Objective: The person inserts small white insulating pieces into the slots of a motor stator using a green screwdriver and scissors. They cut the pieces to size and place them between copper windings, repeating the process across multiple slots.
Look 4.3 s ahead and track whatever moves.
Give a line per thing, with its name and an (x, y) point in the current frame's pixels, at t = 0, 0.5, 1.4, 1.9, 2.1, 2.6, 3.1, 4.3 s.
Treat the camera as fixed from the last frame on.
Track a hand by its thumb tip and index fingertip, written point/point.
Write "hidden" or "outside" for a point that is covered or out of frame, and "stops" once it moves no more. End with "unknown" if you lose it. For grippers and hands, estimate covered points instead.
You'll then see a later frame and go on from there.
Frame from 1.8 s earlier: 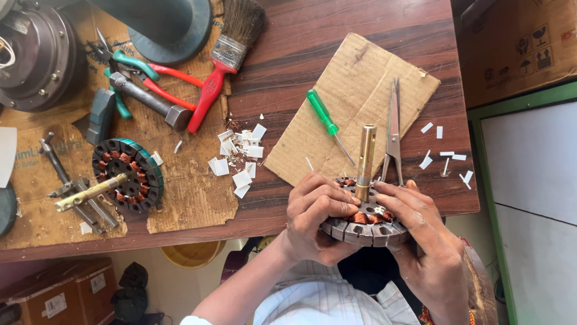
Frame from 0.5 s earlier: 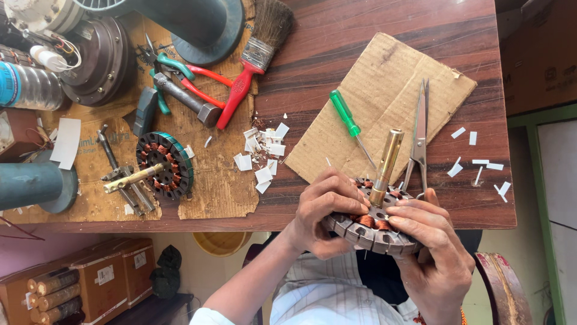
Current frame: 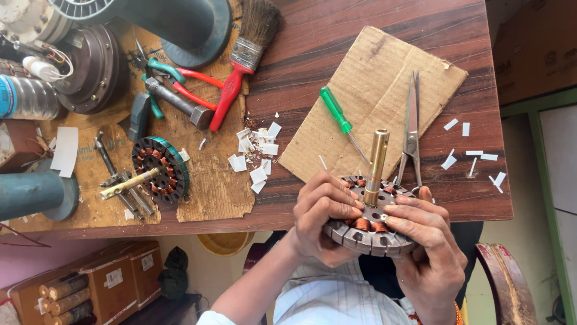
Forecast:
copper-wound motor stator with brass shaft: (370, 221) (374, 227) (372, 221) (370, 210) (361, 204) (342, 216) (332, 191) (349, 208)
green-handled screwdriver: (344, 125) (344, 125) (344, 125) (344, 125) (344, 125) (406, 115) (379, 180) (451, 317)
left hand: (365, 236)/(354, 211) (371, 240)/(355, 213) (367, 237)/(352, 212) (356, 222)/(348, 195) (348, 214)/(345, 190) (329, 211)/(342, 204) (355, 237)/(319, 171) (343, 206)/(352, 200)
right hand: (378, 233)/(393, 219) (383, 236)/(400, 222) (382, 229)/(398, 220) (411, 107)/(407, 99) (342, 114)/(351, 86) (406, 128)/(396, 102) (358, 203)/(375, 167) outside/(468, 322)

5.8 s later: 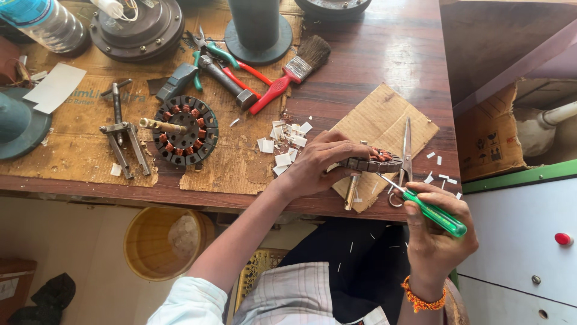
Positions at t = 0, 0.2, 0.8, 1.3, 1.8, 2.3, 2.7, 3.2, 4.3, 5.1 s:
copper-wound motor stator with brass shaft: (368, 162) (368, 162) (366, 160) (366, 158) (366, 158) (372, 160) (371, 158) (372, 154) (379, 157) (378, 157)
green-handled screwdriver: (420, 204) (419, 201) (420, 197) (416, 191) (416, 186) (444, 192) (426, 197) (517, 217) (400, 198) (391, 198)
left hand: (352, 175)/(371, 149) (350, 174)/(369, 148) (351, 175)/(365, 151) (350, 175)/(366, 148) (353, 176)/(364, 148) (356, 176)/(370, 151) (356, 176)/(370, 150) (363, 174)/(372, 145) stops
right hand: (407, 201)/(423, 197) (403, 197)/(419, 191) (403, 196)/(414, 190) (407, 189)/(414, 182) (412, 188)/(413, 177) (445, 194)/(443, 187) (419, 203)/(426, 192) (455, 208)/(451, 187) (391, 200)/(395, 181) (385, 199)/(387, 182)

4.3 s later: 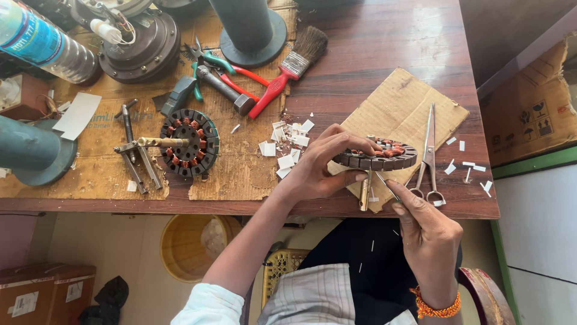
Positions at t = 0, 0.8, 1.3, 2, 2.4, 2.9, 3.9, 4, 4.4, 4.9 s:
green-handled screwdriver: (399, 200) (390, 200) (389, 200) (394, 191) (405, 190) (465, 211) (466, 247) (439, 223) (409, 198) (405, 197)
right hand: (395, 201)/(396, 181) (387, 201)/(389, 182) (389, 200)/(390, 182) (394, 193)/(392, 174) (400, 199)/(391, 178) (467, 245)/(476, 203) (466, 247)/(547, 209) (436, 225)/(529, 206) (414, 197)/(489, 189) (412, 196)/(481, 187)

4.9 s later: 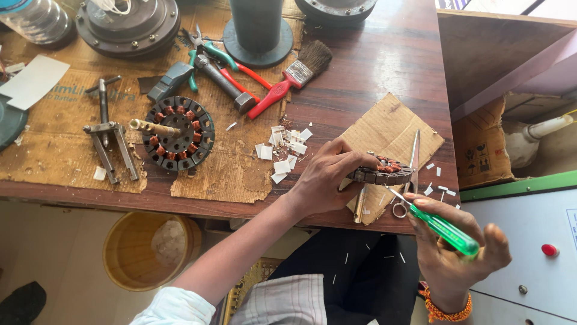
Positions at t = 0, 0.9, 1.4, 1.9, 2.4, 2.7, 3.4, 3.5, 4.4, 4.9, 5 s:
copper-wound motor stator with brass shaft: (375, 172) (374, 180) (379, 183) (378, 184) (375, 187) (377, 190) (367, 184) (364, 185) (359, 182) (356, 182) (362, 182)
green-handled screwdriver: (429, 218) (424, 222) (417, 235) (464, 237) (441, 229) (423, 251) (373, 146) (366, 104) stops
left hand: (362, 187)/(377, 163) (379, 196)/(394, 172) (379, 201)/(396, 180) (379, 202)/(391, 182) (373, 202)/(385, 179) (371, 204)/(384, 181) (356, 204)/(377, 170) (355, 204)/(374, 173) (354, 199)/(374, 174) (361, 199)/(372, 174) (364, 198)/(373, 175)
right hand: (410, 216)/(490, 216) (413, 223)/(452, 222) (404, 229)/(445, 241) (451, 232)/(537, 239) (427, 224)/(469, 222) (411, 237)/(444, 254) (407, 141)/(421, 111) (401, 168)/(398, 148) (382, 201)/(378, 158) (372, 200)/(379, 164) (378, 198)/(391, 165)

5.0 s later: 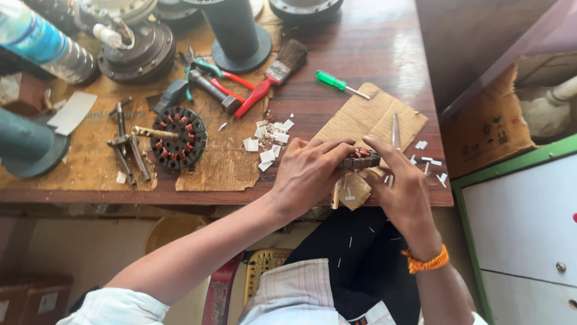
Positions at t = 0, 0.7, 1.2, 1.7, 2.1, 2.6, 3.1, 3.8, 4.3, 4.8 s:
steel scissors: (395, 147) (401, 167) (405, 173) hidden hidden hidden (347, 242) (345, 242) (417, 217) (428, 227)
small white insulating paper piece: (267, 156) (267, 156) (265, 146) (242, 143) (236, 135) (259, 139) (325, 192) (334, 204) (331, 179) (357, 202)
left hand: (346, 172)/(351, 149) (259, 160)/(251, 150) (274, 148)/(266, 141) (247, 147)/(244, 139) (242, 135)/(240, 123) (270, 135)/(272, 127) (322, 187)/(324, 183) (334, 198)/(334, 197) (322, 178)/(325, 178) (351, 195)/(349, 201)
right hand: (359, 170)/(367, 137) (401, 202)/(417, 189) (411, 216)/(435, 184) (407, 178)/(417, 166) (404, 180)/(415, 166) (392, 186)/(406, 170) (336, 305)/(330, 268) (343, 301)/(332, 269) (376, 268)/(369, 239) (362, 212)/(383, 199)

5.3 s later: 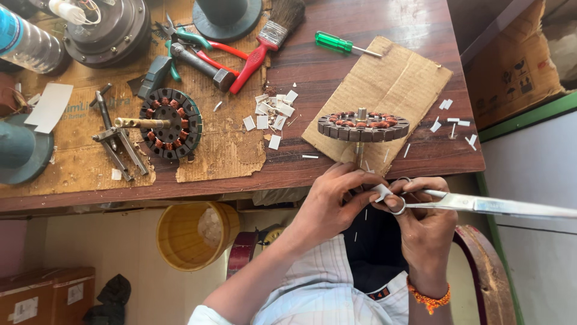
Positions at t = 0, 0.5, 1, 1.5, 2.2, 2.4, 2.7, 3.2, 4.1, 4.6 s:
steel scissors: (460, 202) (369, 212) (356, 204) (353, 199) (457, 193) (426, 193) (355, 221) (352, 218) (352, 204) (231, 153)
small white insulating paper piece: (380, 192) (353, 173) (348, 177) (342, 169) (358, 170) (355, 172) (347, 178) (342, 180) (296, 159) (211, 167)
left hand: (375, 195)/(378, 177) (350, 171)/(352, 158) (345, 173)/(345, 164) (337, 167)/(337, 157) (348, 169)/(348, 162) (350, 171)/(352, 154) (340, 173)/(344, 171) (335, 176)/(339, 172) (290, 158)/(297, 149) (206, 174)/(208, 166)
right hand: (386, 195)/(406, 185) (347, 254)/(341, 218) (350, 270)/(335, 225) (354, 256)/(341, 221) (395, 220)/(396, 190) (375, 221)/(377, 201) (346, 281)/(339, 240) (345, 278)/(337, 245) (347, 254)/(344, 230) (262, 175)/(260, 160)

